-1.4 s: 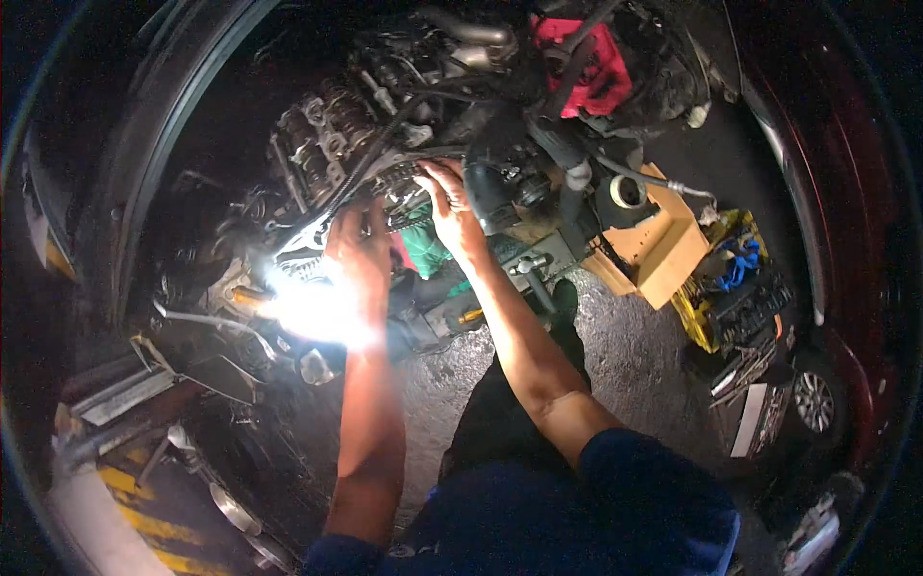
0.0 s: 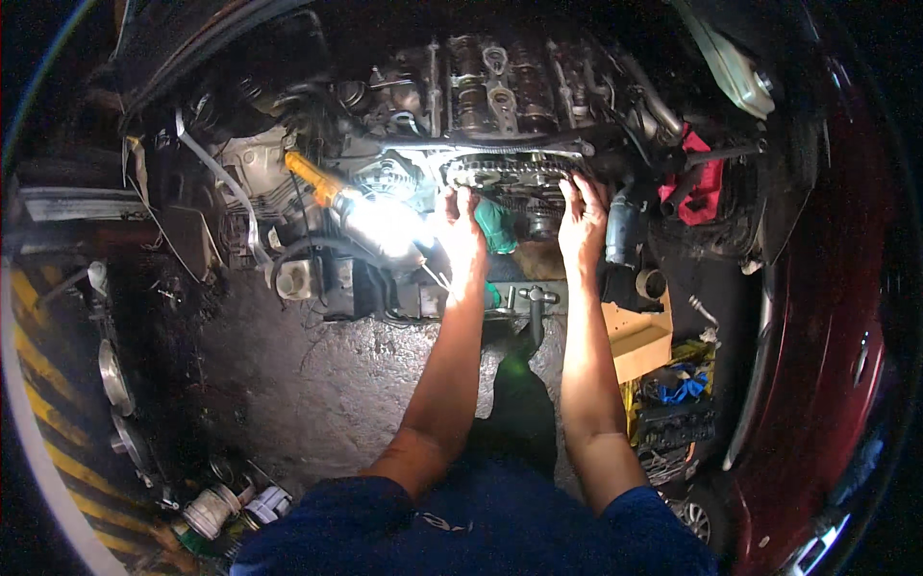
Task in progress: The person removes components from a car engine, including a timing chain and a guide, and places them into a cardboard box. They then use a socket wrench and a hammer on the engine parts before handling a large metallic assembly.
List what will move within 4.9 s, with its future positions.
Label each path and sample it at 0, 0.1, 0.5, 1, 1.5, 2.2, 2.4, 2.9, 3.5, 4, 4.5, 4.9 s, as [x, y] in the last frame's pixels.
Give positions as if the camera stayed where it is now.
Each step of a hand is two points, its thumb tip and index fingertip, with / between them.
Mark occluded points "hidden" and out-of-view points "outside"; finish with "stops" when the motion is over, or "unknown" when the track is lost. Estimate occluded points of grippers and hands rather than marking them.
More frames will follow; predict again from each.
right hand: [567, 184]/[572, 175] [567, 185]/[572, 174] [574, 189]/[582, 177] [505, 172]/[498, 154] [496, 167]/[493, 153] [497, 165]/[493, 152] [493, 167]/[490, 152] [503, 181]/[486, 190] [489, 186]/[471, 191] [494, 183]/[478, 189] stops

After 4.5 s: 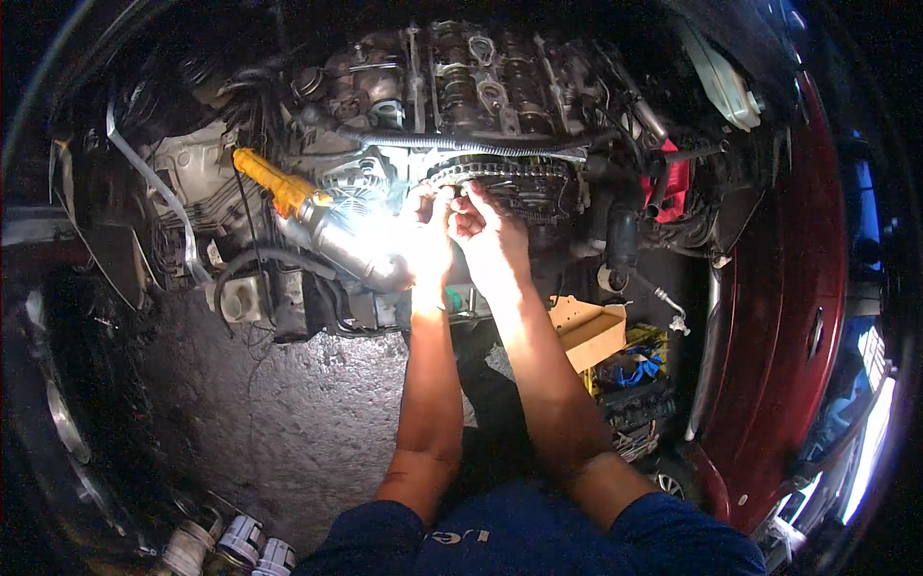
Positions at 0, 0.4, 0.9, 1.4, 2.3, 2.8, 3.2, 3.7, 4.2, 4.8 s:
left hand: [447, 198]/[442, 190] [446, 199]/[442, 191] [448, 201]/[441, 188] [437, 202]/[432, 188] [428, 204]/[427, 188] [444, 206]/[428, 186] [441, 206]/[428, 185] [436, 202]/[426, 187] [446, 203]/[433, 191] [439, 199]/[430, 187]
right hand: [484, 187]/[465, 194] [489, 187]/[470, 193] [493, 189]/[462, 191] [481, 190]/[461, 192] [480, 185]/[446, 192] [490, 184]/[454, 189] [479, 186]/[458, 190] [477, 188]/[451, 185] [487, 193]/[467, 190] [477, 190]/[465, 191]

